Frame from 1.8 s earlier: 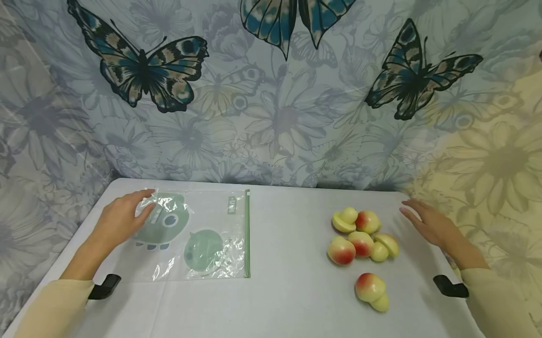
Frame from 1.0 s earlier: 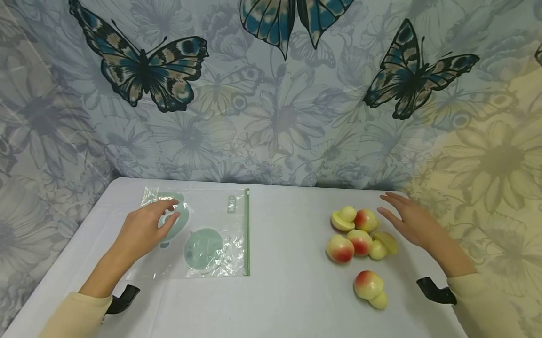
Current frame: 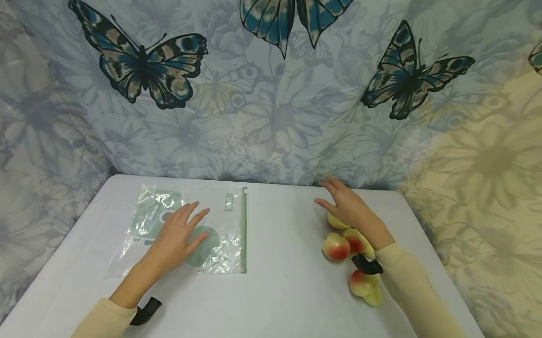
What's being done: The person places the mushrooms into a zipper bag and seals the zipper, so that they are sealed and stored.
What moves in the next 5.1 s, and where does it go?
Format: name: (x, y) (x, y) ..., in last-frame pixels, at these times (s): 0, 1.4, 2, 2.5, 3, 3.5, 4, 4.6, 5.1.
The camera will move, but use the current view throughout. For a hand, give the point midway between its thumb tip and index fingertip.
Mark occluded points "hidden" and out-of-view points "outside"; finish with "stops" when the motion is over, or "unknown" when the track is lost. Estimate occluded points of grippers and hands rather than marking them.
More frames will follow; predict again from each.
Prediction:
left hand: (215, 223) (250, 241) (252, 244) (253, 245) (255, 247) (257, 251) (256, 250) (255, 247) (251, 246)
right hand: (326, 192) (262, 212) (259, 215) (256, 216) (256, 217) stops

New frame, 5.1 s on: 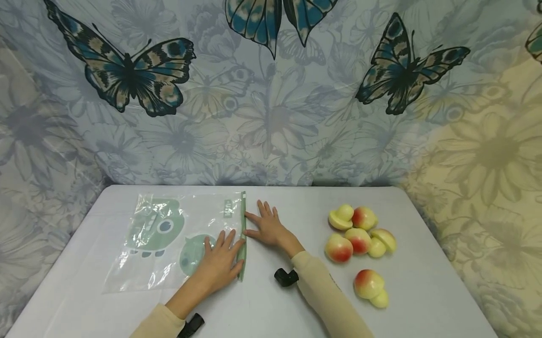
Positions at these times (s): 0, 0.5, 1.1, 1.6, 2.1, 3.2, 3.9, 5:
left hand: (250, 251) (248, 252) (240, 251) (235, 250) (232, 242) (228, 242) (224, 242) (222, 241)

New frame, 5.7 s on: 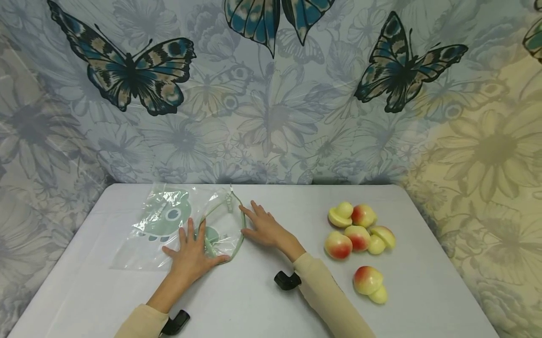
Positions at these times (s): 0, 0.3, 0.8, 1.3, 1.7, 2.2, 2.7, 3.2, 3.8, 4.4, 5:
yellow mushroom with red-tinted cap: (369, 284) (369, 284) (369, 284) (369, 284) (369, 284) (369, 284) (369, 284) (369, 284) (370, 277) (373, 261) (335, 236)
right hand: (247, 219) (248, 220) (261, 215) (289, 211) (315, 216) (351, 230) (375, 246) (381, 274) (382, 277) (390, 270) (355, 245)

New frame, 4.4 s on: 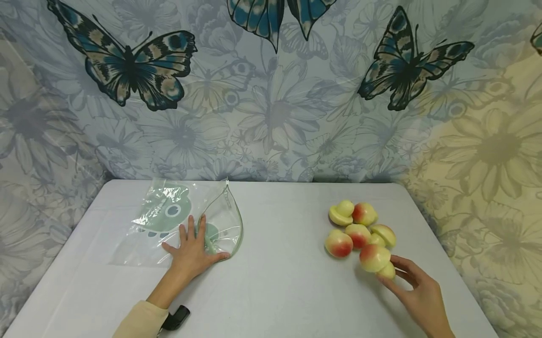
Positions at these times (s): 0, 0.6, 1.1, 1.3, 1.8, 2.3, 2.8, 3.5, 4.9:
yellow mushroom with red-tinted cap: (377, 261) (340, 236) (314, 226) (304, 222) (291, 213) (275, 210) (252, 210) (231, 211) (223, 212)
right hand: (392, 270) (357, 244) (329, 234) (319, 229) (305, 220) (287, 214) (263, 214) (242, 213) (242, 213)

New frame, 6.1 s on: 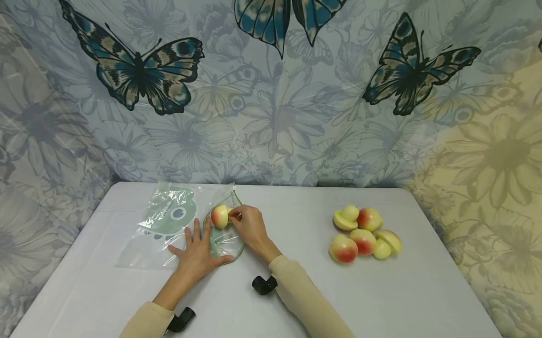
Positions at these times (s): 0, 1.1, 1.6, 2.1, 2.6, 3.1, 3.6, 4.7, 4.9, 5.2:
yellow mushroom with red-tinted cap: (386, 244) (386, 244) (386, 244) (386, 244) (386, 244) (386, 244) (386, 244) (390, 251) (394, 249) (397, 238)
right hand: (236, 217) (239, 206) (251, 196) (269, 188) (308, 185) (342, 193) (382, 209) (400, 240) (403, 239) (408, 230)

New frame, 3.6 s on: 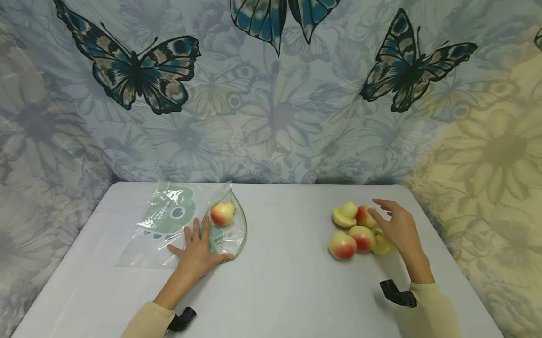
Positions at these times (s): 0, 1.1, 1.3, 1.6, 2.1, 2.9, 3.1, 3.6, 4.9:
yellow mushroom with red-tinted cap: (384, 243) (388, 247) (392, 246) (395, 234) (385, 211) (332, 205) (321, 206) (305, 210) (234, 217)
right hand: (380, 206) (399, 236) (402, 236) (407, 227) (395, 207) (342, 204) (332, 206) (314, 208) (239, 218)

